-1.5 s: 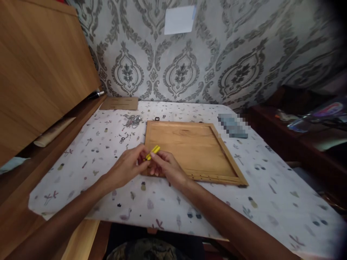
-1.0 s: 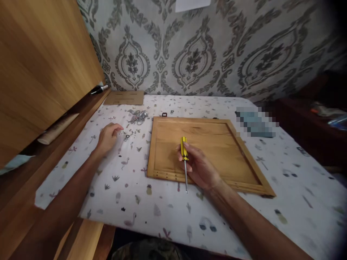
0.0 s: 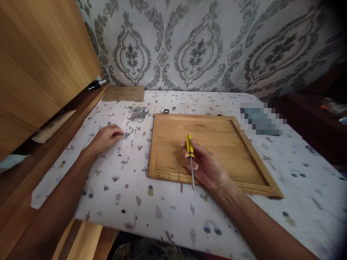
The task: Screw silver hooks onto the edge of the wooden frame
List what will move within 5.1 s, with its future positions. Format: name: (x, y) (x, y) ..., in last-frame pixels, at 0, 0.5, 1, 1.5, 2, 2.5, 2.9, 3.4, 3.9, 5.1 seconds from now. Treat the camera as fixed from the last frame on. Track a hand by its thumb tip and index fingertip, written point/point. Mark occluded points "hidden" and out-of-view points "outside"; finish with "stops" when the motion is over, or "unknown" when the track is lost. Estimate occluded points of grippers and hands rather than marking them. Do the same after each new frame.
silver metal hook: hidden hidden hidden (129, 116) (127, 122) (128, 125) stops
left hand: (122, 135)/(123, 136) (124, 134)/(123, 137) (132, 117)/(129, 115) (126, 118)/(123, 117) (125, 119)/(122, 123) (126, 125)/(123, 128) (127, 127)/(123, 131) (123, 121)/(121, 124) (129, 115)/(135, 114) (125, 122)/(122, 125)

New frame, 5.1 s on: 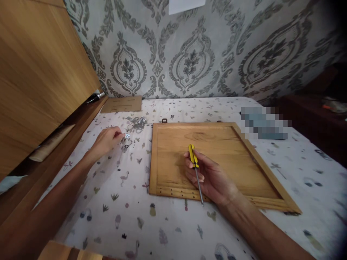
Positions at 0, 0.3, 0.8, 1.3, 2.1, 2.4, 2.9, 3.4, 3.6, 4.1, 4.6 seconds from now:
yellow and black screwdriver: (195, 163) (193, 163) (192, 165) (177, 173) (168, 182) (167, 181) (166, 182) (170, 182) (179, 173) (173, 184) (170, 187)
silver metal hook: (127, 137) (126, 142) (148, 182) (158, 193) (158, 193) (158, 193) (157, 195) stops
left hand: (124, 134)/(120, 138) (124, 143)/(121, 146) (149, 195)/(141, 200) (161, 209)/(154, 213) (164, 207)/(157, 213) (163, 205)/(156, 213) (149, 194)/(158, 188) (150, 198)/(159, 187) stops
right hand: (192, 151)/(185, 155) (190, 151)/(185, 156) (187, 150)/(184, 159) (169, 179)/(176, 179) (160, 188)/(168, 191) (159, 187)/(166, 190) (159, 188)/(165, 190) (162, 185)/(173, 191) (170, 177)/(174, 183) (161, 192)/(165, 193) (163, 191)/(166, 195)

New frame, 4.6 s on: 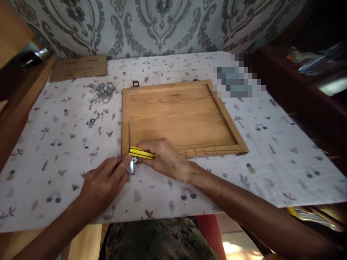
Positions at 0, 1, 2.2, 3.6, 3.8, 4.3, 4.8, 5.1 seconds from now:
yellow and black screwdriver: (143, 153) (142, 154) (148, 154) (154, 156) (147, 175) (145, 177) (143, 179) (143, 179)
right hand: (135, 158)/(138, 161) (135, 162)/(138, 162) (141, 158)/(140, 162) (150, 156)/(143, 161) (148, 165)/(140, 167) (145, 162)/(141, 163) (144, 164)/(144, 167) (145, 164)/(143, 166)

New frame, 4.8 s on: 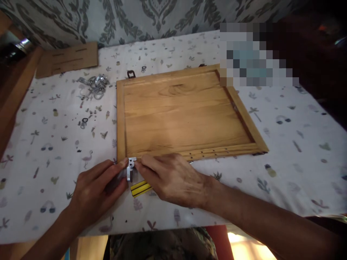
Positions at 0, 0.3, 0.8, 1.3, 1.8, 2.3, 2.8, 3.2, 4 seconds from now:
yellow and black screwdriver: (142, 188) (142, 187) (142, 187) (142, 187) (142, 188) (143, 187) (200, 144) (171, 163) (170, 167)
left hand: (123, 173)/(127, 162) (121, 170)/(128, 163) (123, 170)/(127, 163) (124, 177)/(129, 163) (127, 179)/(129, 163) stops
right hand: (142, 170)/(142, 172) (143, 170)/(142, 171) (144, 170)/(141, 170) (144, 171)/(142, 171) (142, 171)/(142, 172) (143, 171)/(141, 171) (172, 142)/(158, 154) (140, 161)/(144, 169) (138, 165)/(142, 177)

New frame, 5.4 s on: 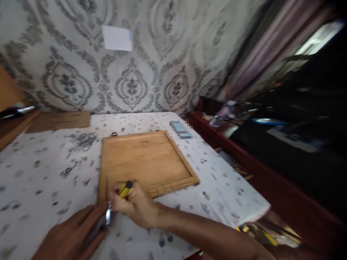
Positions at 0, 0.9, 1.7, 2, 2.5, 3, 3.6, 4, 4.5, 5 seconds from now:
silver metal hook: (108, 213) (102, 211) (106, 212) (107, 213) stops
left hand: (102, 226)/(112, 202) (75, 162)/(74, 166) (102, 183)/(97, 186) (112, 198)/(110, 204) (114, 198)/(114, 205) (110, 197)/(111, 204) (110, 197)/(113, 203) (109, 198)/(110, 203) (110, 203)/(106, 206) (109, 202)/(111, 205)
right hand: (101, 206)/(121, 206) (107, 195)/(120, 209) (108, 193)/(123, 206) (109, 193)/(121, 209) (109, 193)/(122, 209) (110, 193)/(122, 209) (108, 196)/(123, 209) stops

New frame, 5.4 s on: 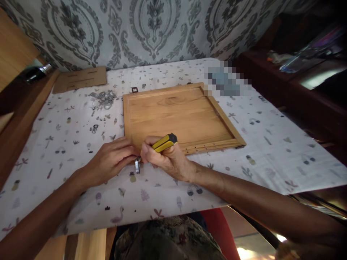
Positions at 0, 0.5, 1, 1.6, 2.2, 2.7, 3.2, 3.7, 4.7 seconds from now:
silver metal hook: (138, 165) (138, 165) (135, 161) (132, 160) (136, 161) (136, 160) (138, 162) (139, 160) (142, 162)
left hand: (137, 156)/(140, 159) (138, 156)/(139, 158) (126, 144)/(130, 145) (109, 133)/(111, 135) (118, 139)/(116, 144) (110, 130)/(112, 131) (116, 135)/(116, 137) (115, 135)/(116, 135) (131, 154)/(133, 157)

